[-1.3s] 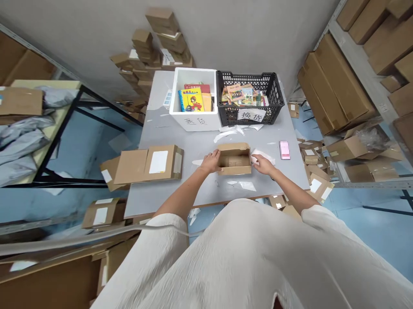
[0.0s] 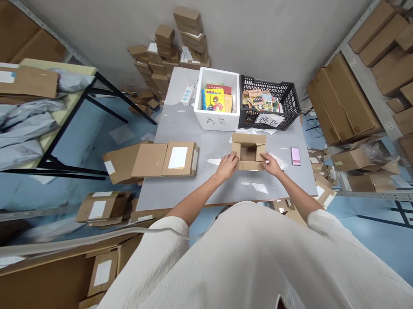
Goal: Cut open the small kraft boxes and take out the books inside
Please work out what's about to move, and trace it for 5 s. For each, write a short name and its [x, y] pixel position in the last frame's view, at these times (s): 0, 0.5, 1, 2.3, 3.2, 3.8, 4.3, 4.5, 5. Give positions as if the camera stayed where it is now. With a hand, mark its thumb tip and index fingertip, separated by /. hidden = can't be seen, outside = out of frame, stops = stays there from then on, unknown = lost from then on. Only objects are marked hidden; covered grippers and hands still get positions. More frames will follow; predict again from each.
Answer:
small open kraft box: [248, 152] [227, 139] [225, 137] stops
small pink picture book: [276, 162] [276, 162] [276, 162] [270, 161] [255, 167] [256, 164] [258, 161] [265, 160] [258, 165]
translucent white wrapping sheet: [279, 162] [279, 162] [279, 162] [271, 161] [256, 168] [255, 169] [255, 169] [258, 171] [257, 172]
left hand: [235, 167]/[240, 159] [217, 156]/[221, 146] [223, 154]/[224, 145] [268, 174]/[269, 169] [246, 168]/[247, 164] [246, 180]/[249, 176] stops
right hand: [262, 163]/[259, 154] [241, 152]/[239, 142] [241, 151]/[240, 144] [276, 165]/[273, 164] [262, 171]/[258, 169] [249, 173]/[253, 169] [256, 170]/[256, 168] [267, 167]/[265, 165] [265, 169]/[260, 169]

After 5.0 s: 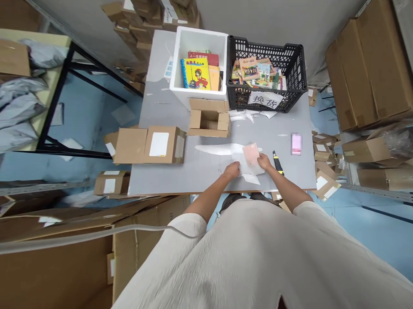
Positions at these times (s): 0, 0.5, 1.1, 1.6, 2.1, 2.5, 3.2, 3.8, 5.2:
small pink picture book: [252, 154] [252, 153] [254, 152] [255, 153] [255, 154] [255, 154] [255, 153] [257, 152] [265, 151]
translucent white wrapping sheet: [249, 162] [248, 161] [247, 162] [250, 160] [250, 160] [257, 162] [260, 156] [260, 158] [261, 163]
left hand: [237, 170]/[239, 167] [237, 171]/[240, 168] [237, 170]/[239, 168] [238, 170]/[239, 169] [238, 170]/[239, 168] [238, 171]/[239, 168] [239, 173]/[240, 169] [246, 167]/[247, 163] [255, 163]/[256, 164]
right hand: [259, 159]/[254, 158] [249, 163]/[251, 159] [255, 160]/[253, 160] [261, 157]/[260, 159] [256, 166]/[253, 160] [270, 156]/[273, 148] [260, 159]/[261, 157] [262, 153]/[263, 153] [272, 157]/[271, 156]

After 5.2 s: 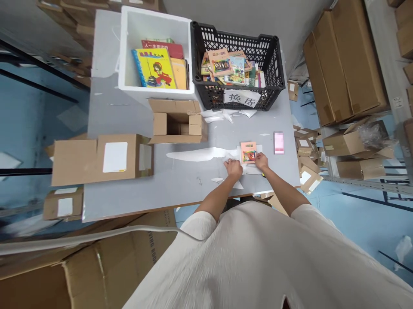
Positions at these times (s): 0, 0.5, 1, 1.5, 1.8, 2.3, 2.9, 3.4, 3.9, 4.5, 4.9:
translucent white wrapping sheet: [245, 166] [231, 154] [215, 144] [167, 112] [178, 122] [179, 119] [171, 122] [175, 123] stops
left hand: [239, 166]/[240, 167] [224, 158]/[225, 157] [212, 144]/[214, 140] [169, 128]/[176, 122] [169, 136]/[174, 131] [178, 134]/[184, 128] [191, 134]/[199, 129] [232, 152]/[239, 148] [242, 162]/[244, 157] [242, 159]/[243, 156] [234, 159]/[236, 155]
right hand: [256, 159]/[255, 157] [242, 152]/[240, 151] [214, 145]/[212, 139] [175, 122]/[174, 116] [188, 129]/[184, 124] [191, 134]/[186, 131] [213, 133]/[209, 130] [250, 149]/[248, 147] [252, 162]/[249, 158] [251, 163]/[248, 158] [248, 155]/[248, 155]

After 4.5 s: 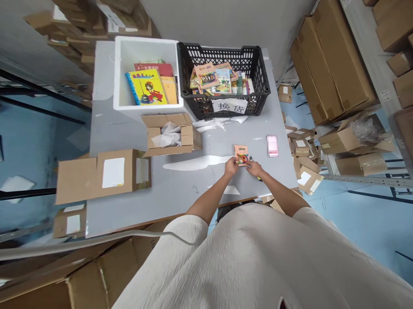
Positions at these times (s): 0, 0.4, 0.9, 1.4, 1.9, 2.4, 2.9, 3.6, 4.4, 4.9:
small open kraft box: [171, 136] [171, 136] [171, 136] [171, 136] [171, 136] [171, 136] [171, 136] [171, 136] [174, 139] [183, 136]
small pink picture book: [241, 154] [237, 154] [221, 152] [216, 158] [213, 158] [206, 161] [198, 147] [158, 111] [137, 94] [137, 94]
left hand: [237, 165]/[238, 162] [229, 165]/[231, 161] [226, 157]/[226, 158] [211, 160]/[211, 162] [212, 158]/[211, 157] [200, 155]/[203, 158] [194, 150]/[198, 151] [159, 124]/[159, 123] [150, 144]/[152, 138] [164, 154]/[158, 140]
right hand: [247, 167]/[244, 163] [242, 160]/[242, 160] [229, 162]/[228, 160] [225, 159]/[225, 155] [215, 160]/[218, 160] [217, 165]/[217, 157] [205, 156]/[213, 154] [167, 119]/[175, 118] [182, 133]/[182, 132] [194, 136]/[199, 127]

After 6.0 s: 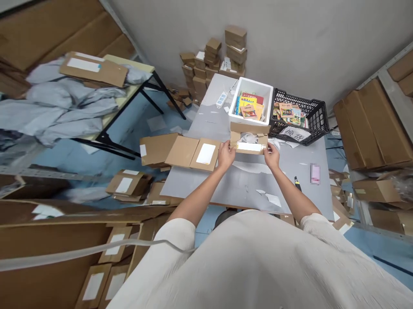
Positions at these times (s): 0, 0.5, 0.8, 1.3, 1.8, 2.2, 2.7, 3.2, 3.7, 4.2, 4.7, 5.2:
small open kraft box: [248, 140] [215, 133] [184, 138] [151, 157] [145, 183] stops
translucent white wrapping sheet: [248, 138] [205, 138] [149, 148] [82, 175] hidden hidden hidden hidden hidden hidden hidden hidden
sealed kraft box with white label: [206, 154] [206, 154] [206, 154] [206, 154] [206, 154] [206, 154] [210, 155] [209, 156] [229, 161] [254, 169] [273, 171] [273, 171]
left hand: [234, 148]/[232, 140] [195, 157]/[193, 148] [148, 170]/[152, 161] [97, 203]/[98, 192] [132, 193]/[138, 180] [172, 176]/[178, 168] [201, 170]/[207, 165] [206, 173]/[210, 168] [219, 173]/[223, 169] [242, 177]/[246, 172] [262, 177]/[266, 172] [259, 171]/[258, 164]
right hand: [264, 148]/[266, 142] [233, 144]/[234, 133] [195, 149]/[192, 148] [144, 174]/[140, 168] [175, 168]/[173, 165] [204, 166]/[200, 163] [224, 161]/[222, 155] [220, 151]/[219, 145] [244, 161]/[245, 159] [267, 177]/[268, 176] [285, 179]/[284, 178] [287, 173]/[286, 167]

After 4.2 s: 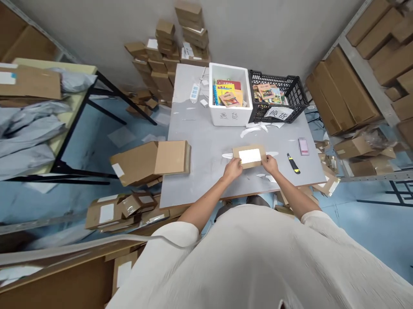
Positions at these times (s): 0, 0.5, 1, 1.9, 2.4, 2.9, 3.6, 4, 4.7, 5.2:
sealed kraft box with white label: [249, 155] [267, 153] [267, 153] [266, 147] [265, 148] [268, 150] [266, 153] [266, 153] [267, 151] [269, 150]
left hand: [240, 166]/[242, 161] [258, 161]/[261, 155] [254, 157]/[251, 150] [253, 148]/[248, 147] [253, 147]/[248, 146] [257, 147]/[247, 140] [254, 155]/[250, 149] [256, 155]/[248, 142] [254, 149]/[250, 146] [258, 151]/[259, 146]
right hand: [263, 160]/[263, 159] [279, 158]/[277, 157] [279, 152]/[277, 147] [278, 148]/[278, 148] [276, 146]/[277, 145] [277, 145]/[281, 138] [277, 153]/[278, 150] [276, 153]/[277, 147] [279, 150]/[279, 152] [280, 150]/[279, 151]

